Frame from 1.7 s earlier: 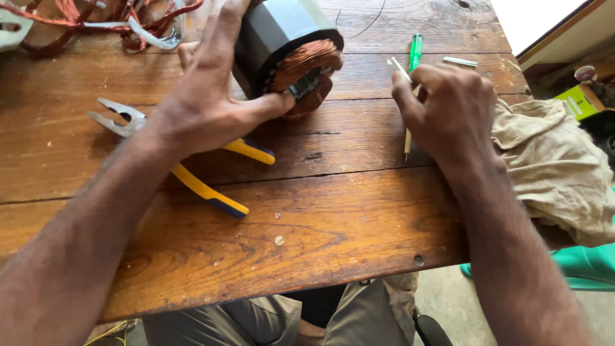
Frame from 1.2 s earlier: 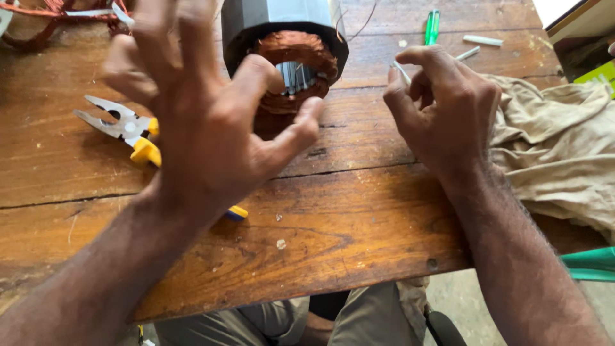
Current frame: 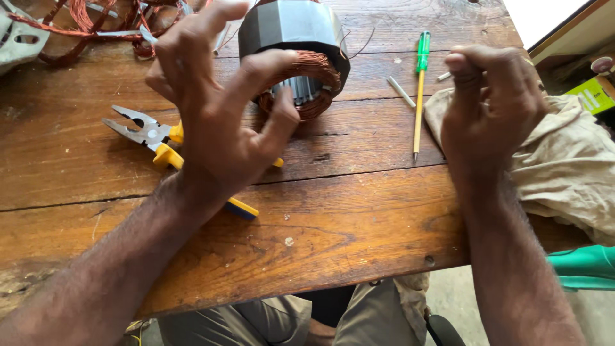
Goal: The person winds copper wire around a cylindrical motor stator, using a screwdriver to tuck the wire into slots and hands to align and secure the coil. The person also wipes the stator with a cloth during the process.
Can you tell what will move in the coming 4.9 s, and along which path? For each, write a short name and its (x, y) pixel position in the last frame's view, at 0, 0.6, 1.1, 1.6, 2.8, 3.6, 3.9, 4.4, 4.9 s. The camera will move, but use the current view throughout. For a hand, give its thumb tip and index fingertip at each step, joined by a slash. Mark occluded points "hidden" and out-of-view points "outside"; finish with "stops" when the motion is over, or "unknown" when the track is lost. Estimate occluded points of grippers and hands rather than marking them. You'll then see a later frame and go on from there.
motor stator with copper windings: (294, 56) (294, 56) (297, 55) (289, 54) (268, 50) (276, 55) (301, 63) (309, 66) (311, 69)
green-handled screwdriver with yellow shaft: (420, 94) (420, 94) (420, 94) (420, 94) (499, 64) (454, 70) (447, 73) (442, 76) (436, 84)
left hand: (283, 94)/(287, 66) (275, 85)/(256, 44) (292, 126)/(252, 16) (279, 106)/(252, 11) (245, 42)/outside (283, 78)/(237, 35) (306, 109)/(284, 77) (297, 91)/(273, 20) (303, 97)/(270, 22)
right hand: (455, 59)/(458, 62) (523, 46)/(512, 51) (544, 59)/(525, 46) (439, 79)/(452, 65) (495, 49)/(528, 19) (441, 59)/(437, 58) (443, 80)/(443, 60) (453, 100)/(437, 75) (455, 88)/(440, 82)

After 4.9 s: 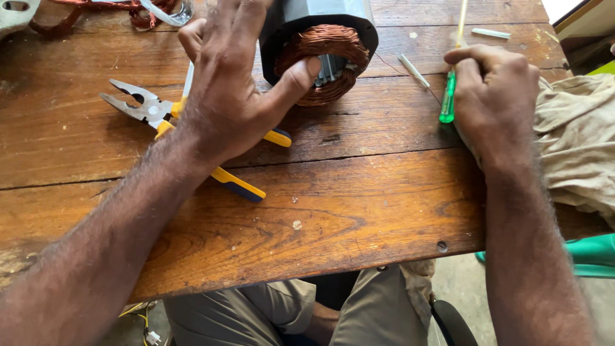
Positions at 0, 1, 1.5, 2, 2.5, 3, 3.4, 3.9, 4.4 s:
motor stator with copper windings: (320, 43) (322, 33) stops
green-handled screwdriver with yellow shaft: (455, 60) (614, 61) (480, 154) (457, 176) (434, 164) (456, 153) (481, 129) (446, 157) (460, 145)
left hand: (311, 74)/outside (319, 107)/(330, 84) (354, 101)/(357, 2) (335, 107)/(350, 19) (335, 95)/(356, 11) (336, 98)/(357, 11) (334, 102)/(354, 15) stops
right hand: (470, 68)/(454, 61) (589, 41)/(593, 17) (426, 113)/(437, 100) (418, 127)/(408, 119) (386, 126)/(380, 112) (406, 107)/(402, 109) (428, 96)/(417, 96) (400, 114)/(394, 108) (405, 107)/(399, 104)

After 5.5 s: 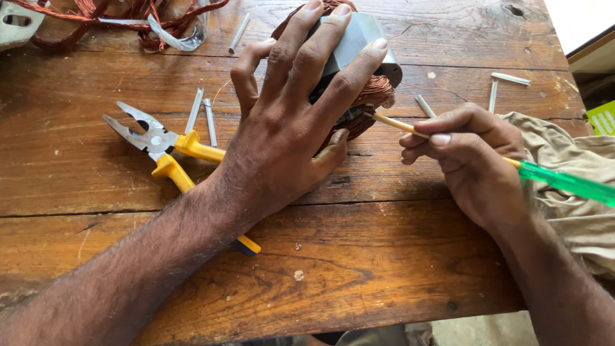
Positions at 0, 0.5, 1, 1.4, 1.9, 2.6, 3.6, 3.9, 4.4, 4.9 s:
green-handled screwdriver with yellow shaft: (504, 161) (485, 164) (480, 214) (471, 217) (477, 200) (486, 201) (472, 148) (468, 151) (464, 151) (444, 148)
left hand: (347, 134)/(375, 56) (343, 134)/(372, 56) (341, 127)/(366, 93) (322, 146)/(326, 113) (338, 152)/(322, 117) (337, 147)/(319, 124) (354, 155)/(357, 112) (354, 154)/(346, 116) (351, 158)/(337, 118) (350, 152)/(340, 117)
right hand: (445, 139)/(429, 128) (419, 155)/(405, 149) (417, 161)/(409, 161) (407, 168)/(396, 160) (411, 158)/(397, 151) (418, 158)/(405, 150) (444, 112)/(449, 110) (441, 118)/(447, 110) (438, 119)/(444, 112) (448, 122)/(443, 111)

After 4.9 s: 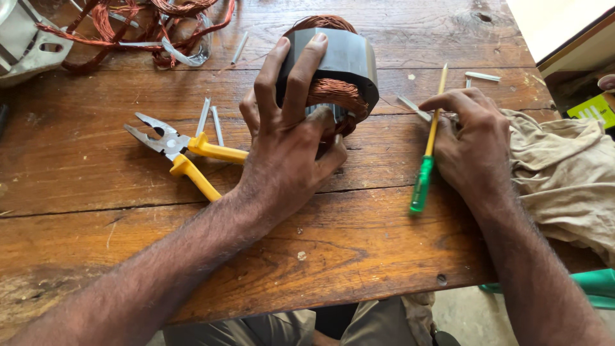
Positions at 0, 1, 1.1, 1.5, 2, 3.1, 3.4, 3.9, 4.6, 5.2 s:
motor stator with copper windings: (326, 75) (310, 76) (310, 75) (314, 74) (325, 73) (329, 76) (323, 71) (325, 75) stops
green-handled screwdriver with yellow shaft: (430, 142) (405, 138) (405, 137) (406, 136) (419, 140) (424, 166) stops
left hand: (343, 149)/(332, 117) (332, 132)/(312, 120) (332, 133)/(313, 117) (326, 133)/(319, 123) (346, 140)/(333, 131) (304, 73)/(267, 15) (326, 118)/(274, 38) (304, 128)/(310, 31) (299, 122)/(276, 125) (307, 120)/(283, 141)
right hand: (433, 119)/(427, 108) (423, 118)/(409, 107) (420, 116)/(409, 106) (423, 116)/(411, 107) (438, 118)/(419, 111) (401, 106)/(380, 113) (438, 81)/(428, 79) (325, 147)/(325, 126) (324, 151)/(329, 127) (381, 100)/(389, 124)

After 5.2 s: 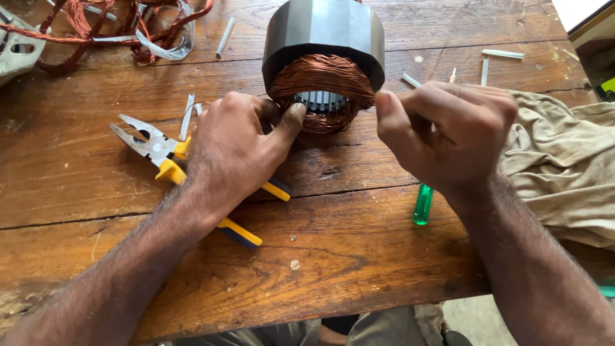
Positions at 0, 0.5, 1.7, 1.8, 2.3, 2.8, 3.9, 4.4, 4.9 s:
motor stator with copper windings: (324, 62) (331, 59) (327, 59) (327, 59) (333, 62) (329, 62) (335, 60) stops
left hand: (304, 113)/(281, 136) (314, 125)/(291, 128) outside (102, 8)/(92, 17) (295, 127)/(286, 124) (286, 123)/(282, 113) (299, 116)/(292, 116) (315, 127)/(295, 125) (311, 122)/(294, 120)
right hand: (383, 89)/(394, 114) (390, 93)/(402, 113) (422, 65)/(428, 95) (423, 66)/(429, 95) (419, 93)/(427, 107) (348, 132)/(361, 124) (348, 119)/(352, 141) (365, 128)/(384, 146) (337, 147)/(360, 129)

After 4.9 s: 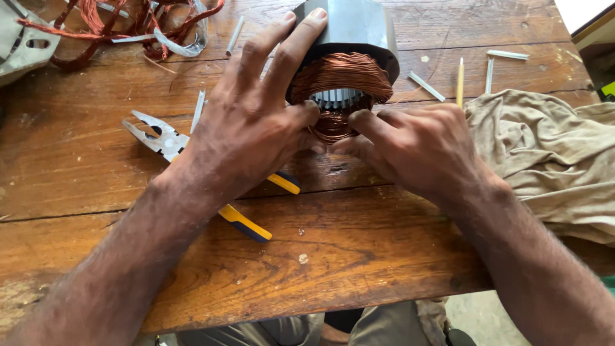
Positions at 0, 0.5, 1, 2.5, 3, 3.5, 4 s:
motor stator with copper windings: (343, 62) (344, 63) (343, 63) (328, 65) (337, 63) (334, 76) (331, 76)
left hand: (318, 120)/(301, 118) (310, 127)/(295, 120) (324, 136)/(313, 133) (307, 128)/(277, 122) (293, 83)/(299, 45) (303, 112)/(295, 47) (307, 108)/(294, 50)
right hand: (343, 145)/(365, 128) (343, 138)/(359, 126) (346, 143)/(348, 129) (328, 148)/(333, 130) (308, 127)/(323, 115) (316, 130)/(329, 131) (308, 126)/(320, 96)

